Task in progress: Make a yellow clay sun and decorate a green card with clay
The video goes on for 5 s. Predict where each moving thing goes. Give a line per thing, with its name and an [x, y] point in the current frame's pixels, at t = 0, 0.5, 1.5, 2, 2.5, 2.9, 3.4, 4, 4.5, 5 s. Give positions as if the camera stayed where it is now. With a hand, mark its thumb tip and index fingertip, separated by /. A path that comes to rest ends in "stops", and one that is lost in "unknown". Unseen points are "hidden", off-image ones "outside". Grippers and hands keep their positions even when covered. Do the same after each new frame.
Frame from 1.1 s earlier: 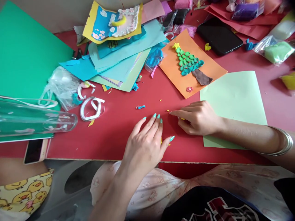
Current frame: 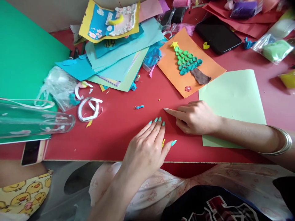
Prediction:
left hand: [172, 141]/[165, 125] [155, 135]/[150, 112] [162, 145]/[160, 118] [158, 148]/[154, 123] [161, 144]/[154, 118] [158, 144]/[155, 120] [151, 140]/[146, 118] [142, 128]/[147, 121] [141, 127]/[148, 123] [146, 135]/[149, 118]
right hand: [178, 117]/[166, 109] [177, 119]/[166, 112] [173, 118]/[169, 114] [173, 119]/[164, 111] [174, 119]/[164, 111] [173, 119]/[163, 111] [174, 119]/[164, 111] [174, 119]/[165, 112] stops

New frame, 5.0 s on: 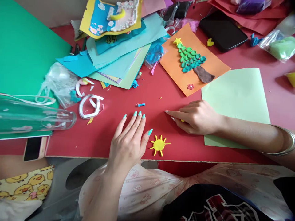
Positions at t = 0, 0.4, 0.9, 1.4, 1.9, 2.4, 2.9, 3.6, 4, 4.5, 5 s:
left hand: [147, 133]/[151, 117] [149, 136]/[156, 120] [146, 137]/[152, 122] [146, 135]/[150, 120] [145, 132]/[147, 119] [152, 143]/[148, 121] [146, 140]/[148, 125] [140, 139]/[145, 127] [139, 140]/[143, 129] [136, 138]/[139, 127] [141, 137]/[142, 125]

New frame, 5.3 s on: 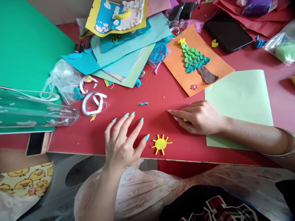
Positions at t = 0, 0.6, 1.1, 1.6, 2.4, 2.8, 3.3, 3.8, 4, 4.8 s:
thin yellow clay strip: hidden hidden [140, 128] [142, 132] [171, 149] [170, 146] [171, 144] hidden hidden hidden
left hand: [144, 136]/[144, 123] [144, 136]/[145, 124] [136, 133]/[140, 128] [138, 134]/[144, 134] [165, 149]/[171, 149] [165, 148]/[172, 151] [167, 150]/[173, 149] [169, 159]/[173, 147] [168, 167]/[172, 149] [170, 165]/[170, 145]

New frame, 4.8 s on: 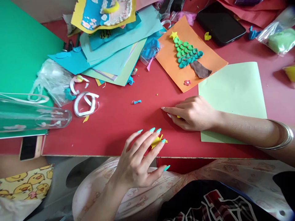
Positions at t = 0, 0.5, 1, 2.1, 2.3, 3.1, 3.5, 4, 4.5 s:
thin yellow clay strip: hidden hidden hidden [171, 144] [166, 143] [169, 125] [166, 116] [168, 115] [168, 117]
yellow clay ball: [178, 117] [179, 116] [179, 116] [178, 116] [180, 117] [187, 102] [185, 110] [188, 107] [189, 107]
left hand: [164, 162]/[164, 143] [162, 162]/[163, 146] [162, 162]/[164, 148] [167, 160]/[171, 148] [160, 149]/[165, 148] [163, 125]/[167, 130] [162, 118]/[166, 120] [164, 118]/[167, 118] [162, 119]/[168, 119]
right hand: [172, 114]/[163, 108] [172, 114]/[163, 108] [171, 114]/[163, 108] [171, 114]/[163, 108] [171, 114]/[168, 113] [171, 103]/[164, 106] [168, 123]/[159, 123] [171, 121]/[162, 119] [170, 122]/[162, 121]

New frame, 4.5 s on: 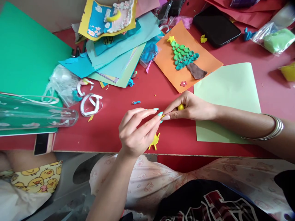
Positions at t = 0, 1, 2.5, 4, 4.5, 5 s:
thin yellow clay strip: [163, 116] [161, 119] [162, 119] [162, 141] stops
left hand: [158, 118]/[162, 118] [146, 121]/[150, 121] [142, 120]/[147, 117] [138, 121]/[143, 118] stops
right hand: [163, 120]/[157, 120] [163, 121]/[160, 121] [164, 121]/[162, 120] [167, 147]/[163, 143] [165, 146]/[168, 143] [165, 144]/[166, 140]

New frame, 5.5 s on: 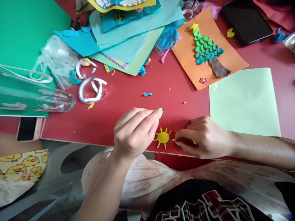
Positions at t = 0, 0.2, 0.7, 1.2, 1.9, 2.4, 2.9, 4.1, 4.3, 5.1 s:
left hand: [156, 114]/[165, 112] [159, 115]/[168, 112] [161, 113]/[170, 112] [160, 113]/[167, 111] [161, 113]/[170, 111] [156, 108]/[165, 105] [157, 107]/[164, 105] [157, 121]/[165, 111] [162, 121]/[168, 107] [159, 120]/[163, 108]
right hand: [179, 140]/[179, 141] [177, 139]/[177, 140] [177, 139]/[175, 139] [176, 138]/[175, 139] [176, 139]/[174, 140] [179, 149]/[179, 149] [180, 140]/[181, 145] [180, 138]/[180, 143] stops

